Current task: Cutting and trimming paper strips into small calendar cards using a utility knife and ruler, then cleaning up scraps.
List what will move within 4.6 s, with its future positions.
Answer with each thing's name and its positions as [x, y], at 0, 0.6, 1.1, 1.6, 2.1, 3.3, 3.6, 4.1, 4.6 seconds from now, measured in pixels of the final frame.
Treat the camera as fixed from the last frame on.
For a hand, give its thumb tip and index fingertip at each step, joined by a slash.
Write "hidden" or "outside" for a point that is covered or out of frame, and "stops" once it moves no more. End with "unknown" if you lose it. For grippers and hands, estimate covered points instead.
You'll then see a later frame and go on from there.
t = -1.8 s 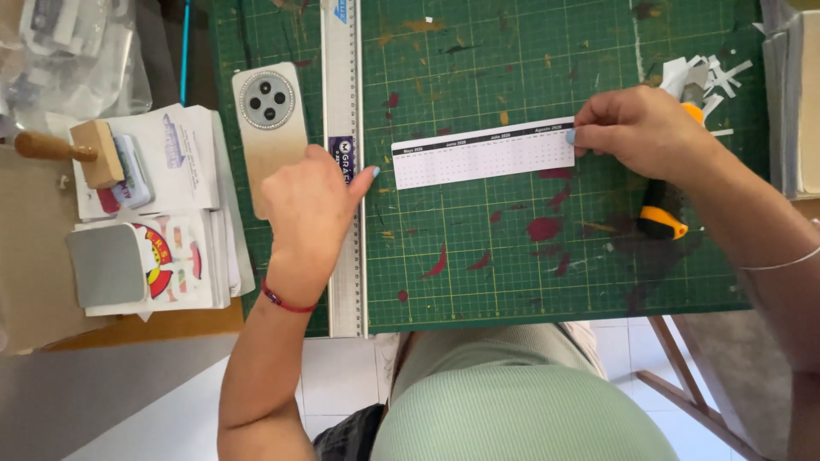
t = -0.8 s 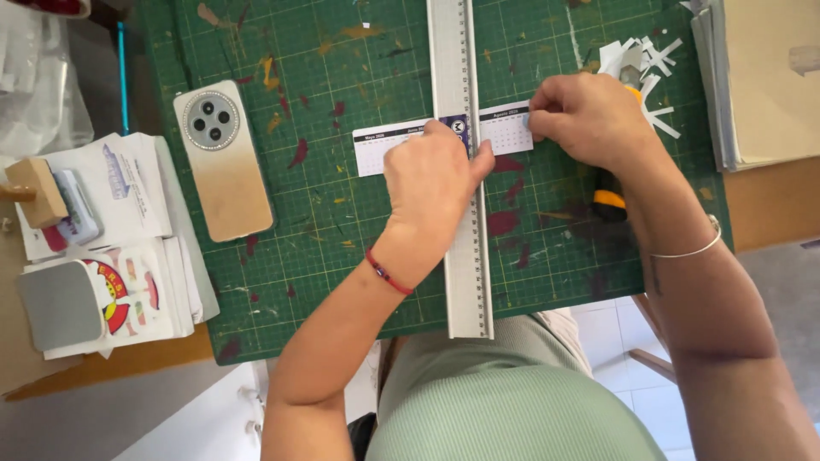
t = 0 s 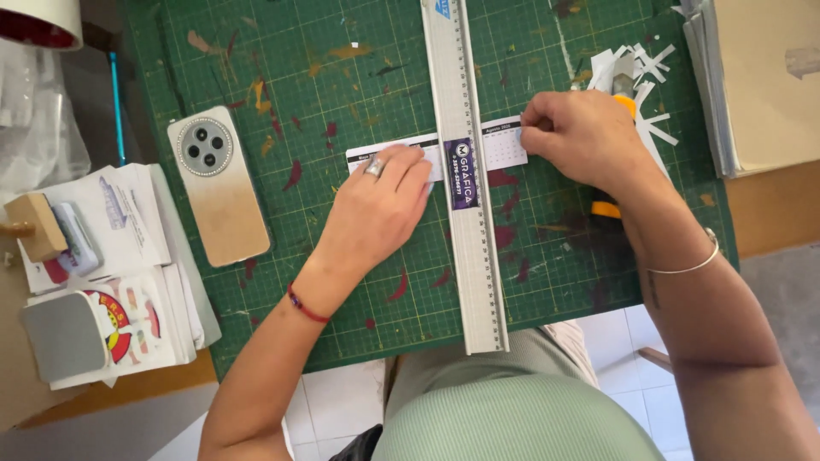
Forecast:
left hand: [424, 175]/[421, 173] [437, 202]/[434, 167] [448, 297]/[495, 233] [468, 296]/[494, 215] [480, 240]/[496, 189] [467, 236]/[448, 144] [470, 245]/[446, 144] stops

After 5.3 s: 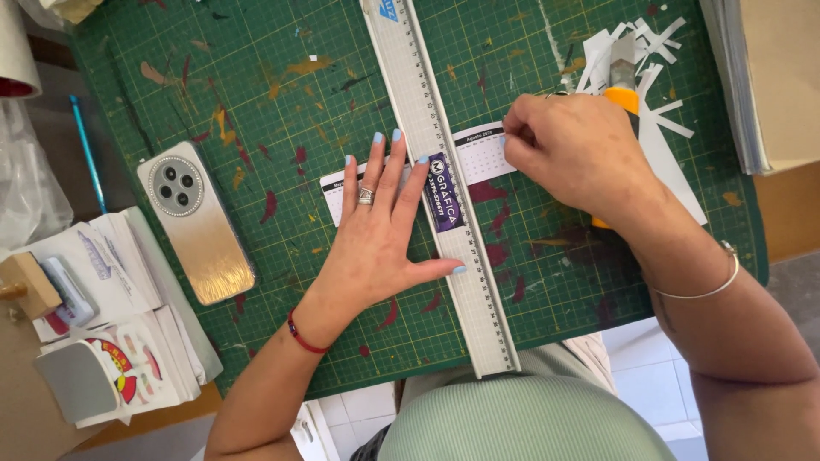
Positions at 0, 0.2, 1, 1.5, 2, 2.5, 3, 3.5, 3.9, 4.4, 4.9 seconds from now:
black and orange utility knife: [614, 141] [614, 141] [614, 141] [614, 141] [614, 141] [614, 141] [614, 141] [550, 177] [494, 186] [478, 188] [479, 193]
left hand: [461, 266]/[425, 162] [462, 265]/[426, 163] [469, 247]/[441, 160] [469, 248]/[443, 161] [471, 249]/[443, 159] [467, 248]/[443, 161] [467, 249]/[442, 157] [468, 248]/[445, 161] [472, 241]/[442, 151] stops
right hand: [516, 137]/[516, 140] [515, 138]/[517, 139] [517, 136]/[516, 137] [516, 136]/[517, 136] [517, 135]/[516, 136] [515, 136]/[518, 137] [606, 163]/[662, 115] [578, 227]/[564, 141] [513, 223]/[501, 161] [502, 222]/[480, 169] [497, 234]/[482, 178]

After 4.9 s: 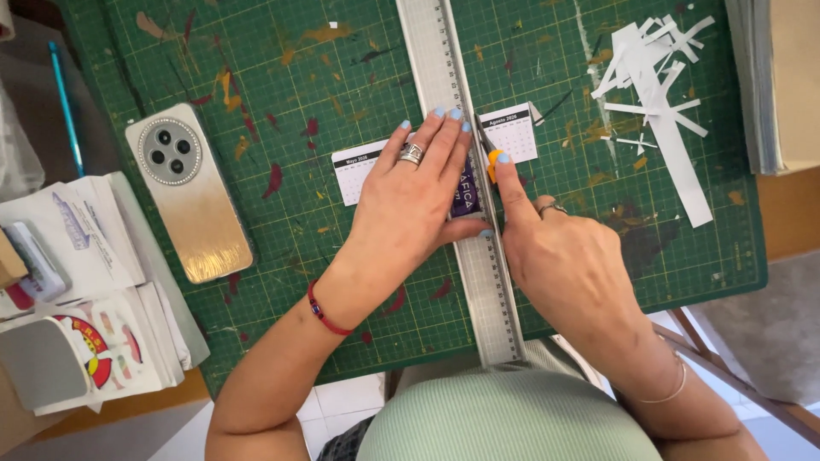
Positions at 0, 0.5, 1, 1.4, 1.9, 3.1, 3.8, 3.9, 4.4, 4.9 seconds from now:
black and orange utility knife: [498, 179] [507, 210] [518, 242] [525, 207] [499, 175] [511, 219] [519, 238] [521, 242] [531, 242] [533, 213]
stack of printed calendar strips: [434, 154] [435, 154] [424, 156] [409, 161] stops
right hand: [515, 221]/[506, 162] [526, 248]/[513, 190] [545, 281]/[523, 220] [544, 252]/[536, 184] [512, 215]/[506, 154] [532, 265]/[518, 204] [545, 283]/[524, 223] [544, 285]/[525, 225] [558, 285]/[543, 222] [554, 250]/[543, 192]

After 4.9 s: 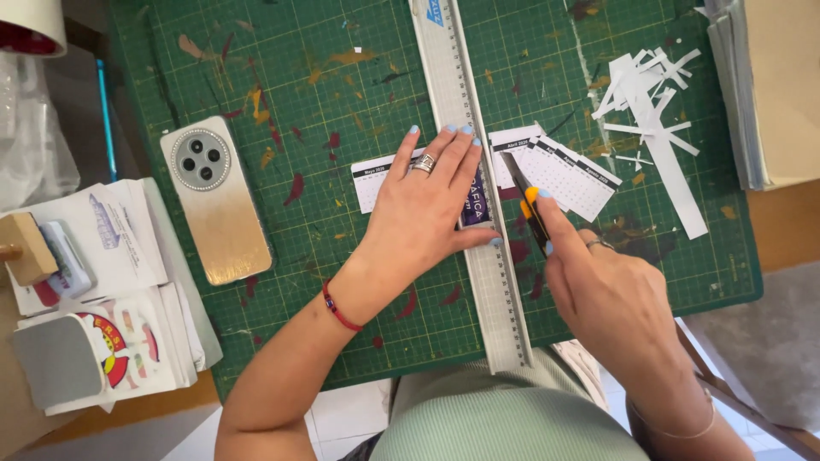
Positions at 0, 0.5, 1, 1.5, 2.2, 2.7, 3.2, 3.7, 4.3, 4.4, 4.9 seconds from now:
long metal ruler with purple sticker: [471, 173] [470, 171] [464, 177] [464, 177] [461, 176] [461, 179] [460, 179] [440, 175] [433, 187] stops
black and orange utility knife: [537, 220] [520, 223] [521, 222] [547, 213] [498, 238] [502, 242] [502, 241] [465, 243] [487, 250] [511, 224] [513, 214]
left hand: [495, 236]/[473, 146] [493, 236]/[480, 149] [392, 182]/[401, 157] [401, 200]/[404, 190] [401, 199]/[402, 193] [405, 199]/[406, 191] [413, 203]/[416, 189] [392, 198]/[397, 183] [393, 192]/[411, 190] [394, 191]/[411, 192] [403, 208]/[408, 200]
right hand: [558, 255]/[546, 200] [542, 259]/[526, 205] [545, 262]/[526, 207] [531, 249]/[561, 197] [503, 262]/[525, 244] [503, 271]/[530, 248] [513, 268]/[518, 235] [481, 266]/[481, 235] [488, 274]/[494, 230] [510, 254]/[516, 198] [523, 239]/[514, 186]

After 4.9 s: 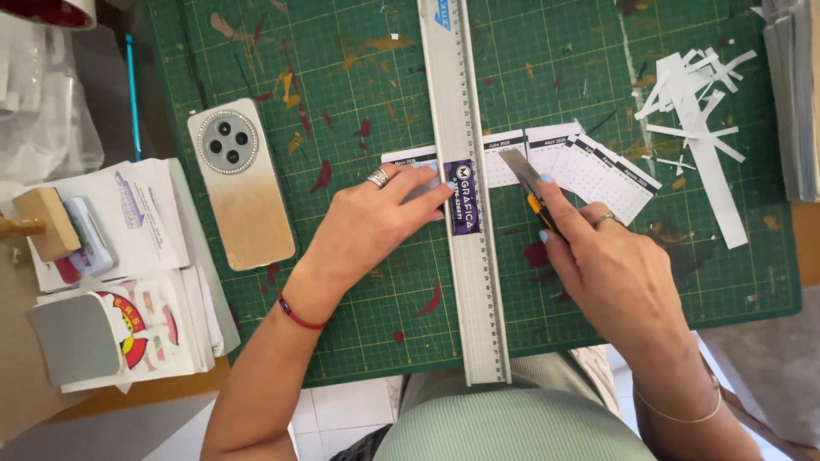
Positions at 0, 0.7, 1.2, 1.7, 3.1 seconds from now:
left hand: [433, 204]/[440, 196] [424, 195]/[432, 163] [431, 198]/[427, 166] [435, 201]/[430, 168] [437, 202]/[435, 163]

